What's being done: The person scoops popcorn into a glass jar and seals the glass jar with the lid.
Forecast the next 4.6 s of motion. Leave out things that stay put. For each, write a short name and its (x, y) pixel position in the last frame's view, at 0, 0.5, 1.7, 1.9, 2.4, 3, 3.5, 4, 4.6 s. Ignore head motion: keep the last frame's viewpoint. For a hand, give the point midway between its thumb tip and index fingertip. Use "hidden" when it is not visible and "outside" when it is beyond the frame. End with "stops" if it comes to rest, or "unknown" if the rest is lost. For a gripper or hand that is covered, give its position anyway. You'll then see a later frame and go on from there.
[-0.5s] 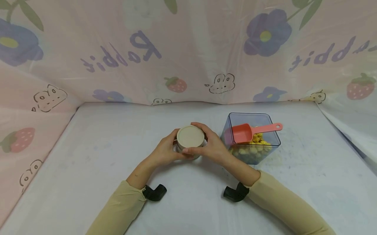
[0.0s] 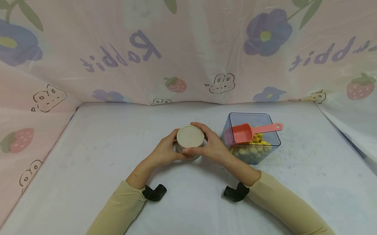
right hand: (189, 136) (189, 138) (190, 136) (192, 136) (195, 138) (194, 139) (193, 140) (194, 137) (196, 139)

